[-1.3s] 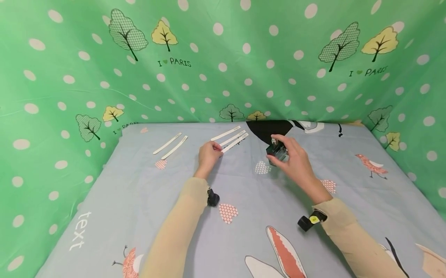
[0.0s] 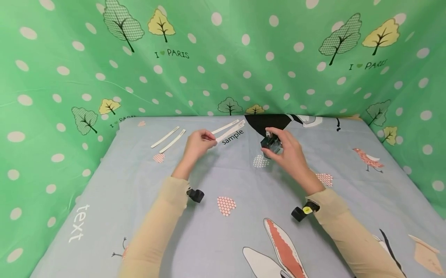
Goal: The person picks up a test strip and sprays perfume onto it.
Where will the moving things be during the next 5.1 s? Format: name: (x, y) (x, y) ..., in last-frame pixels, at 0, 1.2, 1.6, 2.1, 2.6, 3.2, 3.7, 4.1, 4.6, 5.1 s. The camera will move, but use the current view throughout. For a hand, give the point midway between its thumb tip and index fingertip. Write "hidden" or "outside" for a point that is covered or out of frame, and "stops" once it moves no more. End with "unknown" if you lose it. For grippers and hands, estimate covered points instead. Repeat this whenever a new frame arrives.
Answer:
white paper test strip: (230, 131) (223, 128) (209, 126) (187, 122) (167, 123) (161, 132) (164, 134) stops
left hand: (212, 141) (204, 138) (190, 135) (168, 133) (149, 135) (140, 140) (138, 143) (137, 143) (142, 140) (149, 137)

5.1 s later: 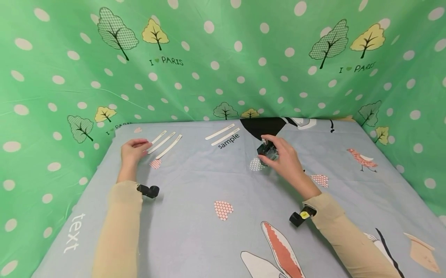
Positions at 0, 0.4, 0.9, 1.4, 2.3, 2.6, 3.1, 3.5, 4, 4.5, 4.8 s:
left hand: (145, 142) (153, 141) (163, 139) (174, 139) (191, 140) (196, 140) (202, 140) (207, 141) stops

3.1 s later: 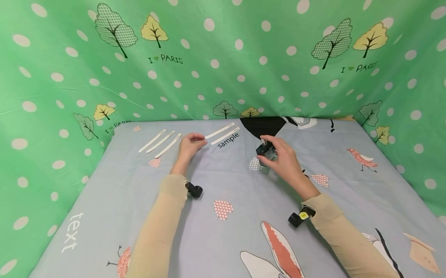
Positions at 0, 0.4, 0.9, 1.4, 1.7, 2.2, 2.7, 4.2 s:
white paper test strip: (225, 135) (225, 135) (225, 135) (227, 136) (226, 134) (227, 128) (230, 131) (193, 140)
left hand: (202, 139) (207, 140) (209, 143) (209, 144) (208, 142) (210, 138) (210, 140) (176, 150)

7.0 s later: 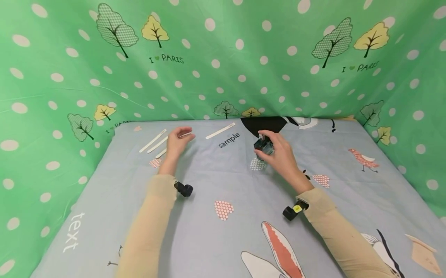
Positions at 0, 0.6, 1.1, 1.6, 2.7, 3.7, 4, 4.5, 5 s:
white paper test strip: (220, 130) (220, 130) (220, 130) (221, 130) (220, 132) (219, 135) (214, 136) (199, 142) (190, 148)
left hand: (188, 131) (199, 132) (202, 135) (204, 138) (203, 142) (199, 146) (194, 148) (181, 155) (174, 161)

